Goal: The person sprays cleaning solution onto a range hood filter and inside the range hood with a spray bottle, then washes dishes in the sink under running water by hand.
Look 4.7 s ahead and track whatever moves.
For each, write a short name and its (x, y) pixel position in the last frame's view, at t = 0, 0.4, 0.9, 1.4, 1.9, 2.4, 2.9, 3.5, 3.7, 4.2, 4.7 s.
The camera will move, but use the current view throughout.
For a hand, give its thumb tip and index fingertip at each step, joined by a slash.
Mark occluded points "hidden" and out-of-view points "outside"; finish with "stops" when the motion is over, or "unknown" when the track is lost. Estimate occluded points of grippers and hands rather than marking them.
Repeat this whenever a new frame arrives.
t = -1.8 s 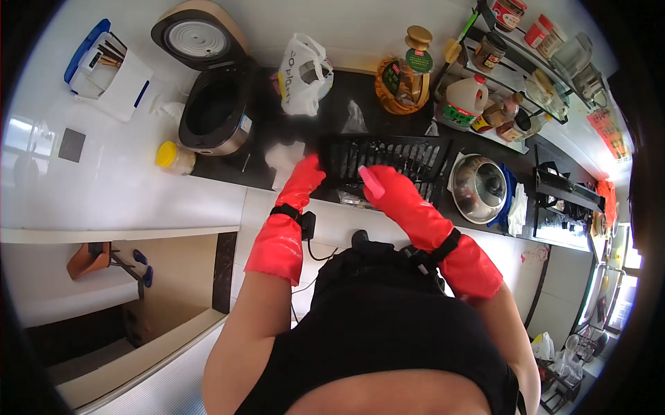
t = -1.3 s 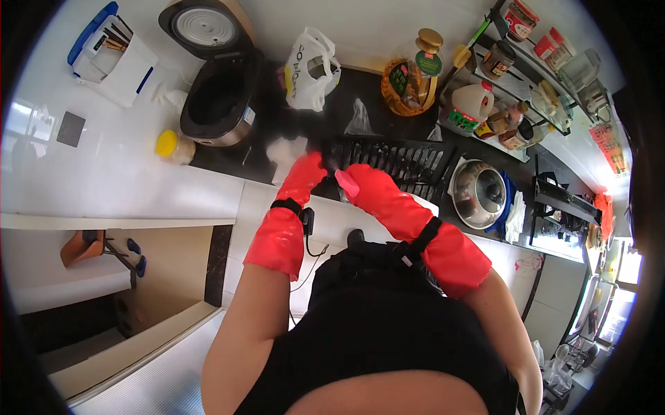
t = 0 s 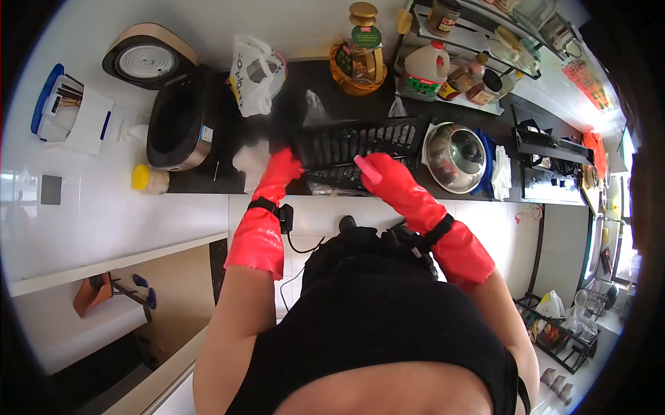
white spray bottle with pink trigger: (371, 173) (427, 172) (431, 179) (433, 208) (435, 214) (417, 184) (397, 170) (366, 167) (353, 168) (334, 183) (386, 197)
black slotted range hood filter: (359, 143) (352, 145) (354, 144) (355, 151) (352, 161) (351, 161) (348, 158) stops
left hand: (297, 163)/(299, 156) (294, 160)/(294, 155) (292, 162)/(293, 154) (278, 153)/(289, 154) (294, 167)/(297, 156) (287, 167)/(289, 157) (288, 166)/(290, 156) (272, 189)/(269, 177) (268, 197)/(263, 186) (278, 201)/(273, 188) (307, 190)/(297, 176)
right hand: (363, 173)/(366, 167) (416, 160)/(423, 149) (421, 165)/(426, 153) (431, 177)/(436, 157) (424, 191)/(426, 174) (406, 169)/(404, 153) (381, 152)/(381, 141) (341, 142)/(345, 137) (324, 147)/(328, 140) (317, 183)/(320, 176) (377, 196)/(372, 185)

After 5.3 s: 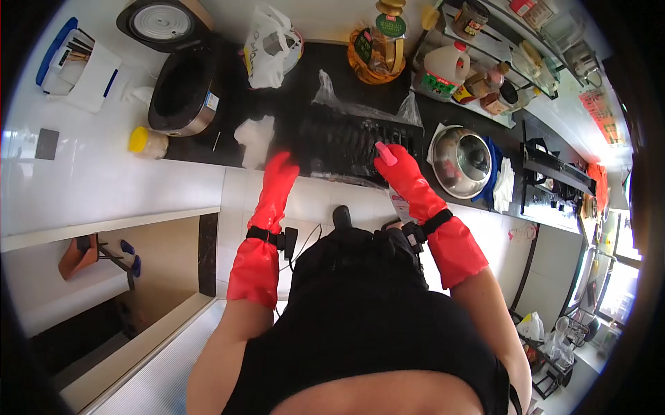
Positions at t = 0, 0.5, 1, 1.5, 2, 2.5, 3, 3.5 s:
white spray bottle with pink trigger: (397, 191) (375, 184) (400, 196) (444, 209) (516, 294) (550, 307) (582, 278) (597, 245)
left hand: (295, 167)/(287, 153) (293, 174)/(286, 159) (306, 169)/(299, 155) (346, 175)/(339, 160) (440, 195)/(437, 176) (541, 211)/(545, 200) (582, 238)/(586, 228) (588, 254)/(598, 233)
right hand: (380, 159)/(387, 148) (355, 167)/(355, 157) (387, 181)/(390, 176) (432, 184)/(432, 172) (520, 283)/(530, 269) (559, 297)/(566, 293) (588, 272)/(592, 270) (606, 241)/(610, 239)

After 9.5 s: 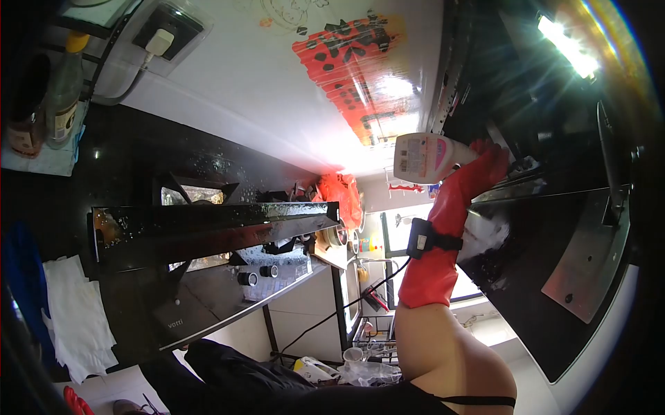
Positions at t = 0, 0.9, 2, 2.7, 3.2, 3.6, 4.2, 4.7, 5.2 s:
white spray bottle with pink trigger: (436, 158) (442, 168) (433, 161) (430, 163) (423, 167) (416, 171) (408, 192) (397, 199) (402, 196)
right hand: (495, 148)/(489, 144) (543, 170)/(528, 149) (490, 152)/(491, 143) (476, 150)/(485, 146) (470, 151)/(473, 150) (461, 158)/(462, 159) (448, 174)/(448, 172) (443, 179)/(436, 181) (448, 179)/(441, 183)

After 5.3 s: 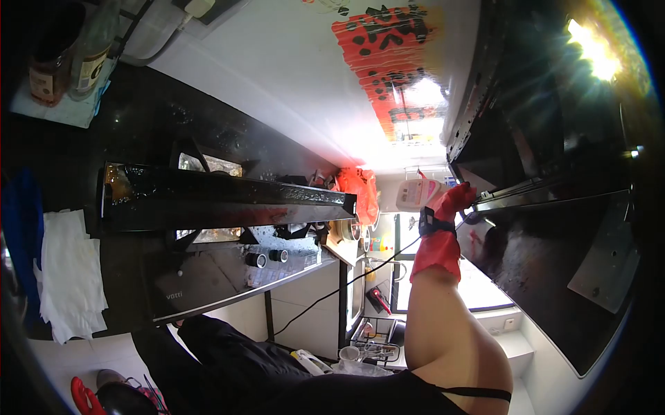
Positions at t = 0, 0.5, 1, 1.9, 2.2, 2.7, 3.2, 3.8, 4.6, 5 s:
white spray bottle with pink trigger: (423, 195) (440, 173) (449, 169) (452, 159) (462, 149) (432, 215) (408, 257) (396, 278) (389, 235) (394, 222)
left hand: (87, 391)/(77, 381) (86, 388)/(78, 380) (87, 389)/(77, 379) (93, 398)/(86, 390) (98, 403)/(90, 396) outside (188, 409)/(175, 403) (290, 350)/(278, 338) (374, 245)/(366, 231) (368, 242)/(364, 230)
right hand: (471, 183)/(464, 186) (484, 165)/(481, 166) (495, 163)/(498, 163) (505, 149)/(511, 148) (521, 147)/(526, 144) (496, 172)/(500, 159) (439, 239)/(439, 226) (411, 259)/(413, 248) (413, 229)/(411, 215) (415, 219)/(412, 211)

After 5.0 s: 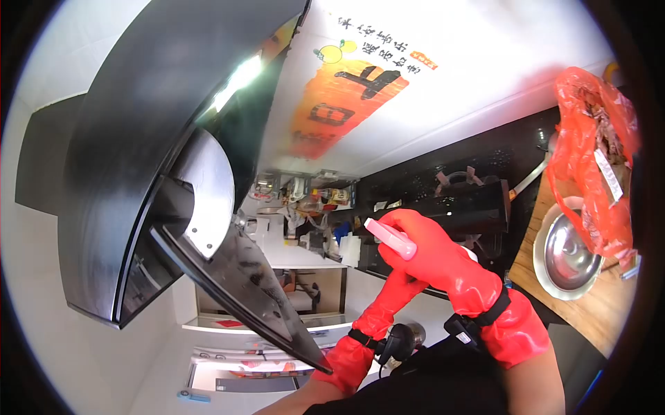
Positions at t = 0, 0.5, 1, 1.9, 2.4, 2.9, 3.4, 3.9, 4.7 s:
white spray bottle with pink trigger: (400, 247) (343, 205) (309, 223) (278, 197) (273, 188) (319, 231) (282, 202) (283, 198) (332, 172)
left hand: (429, 276)/(427, 255) (370, 314)/(368, 304) (364, 351)/(362, 346) (361, 387)/(360, 384) (366, 391)/(365, 388) (361, 396)/(360, 392) (358, 398)/(360, 395) (361, 396)/(363, 393) (360, 382)/(364, 379)
right hand: (386, 247)/(385, 227) (324, 189)/(332, 188) (299, 212)/(308, 207) (269, 206)/(266, 192) (263, 199)/(257, 189) (277, 202)/(279, 198) (276, 210)/(273, 207) (273, 206)/(263, 192) (285, 137)/(293, 150)

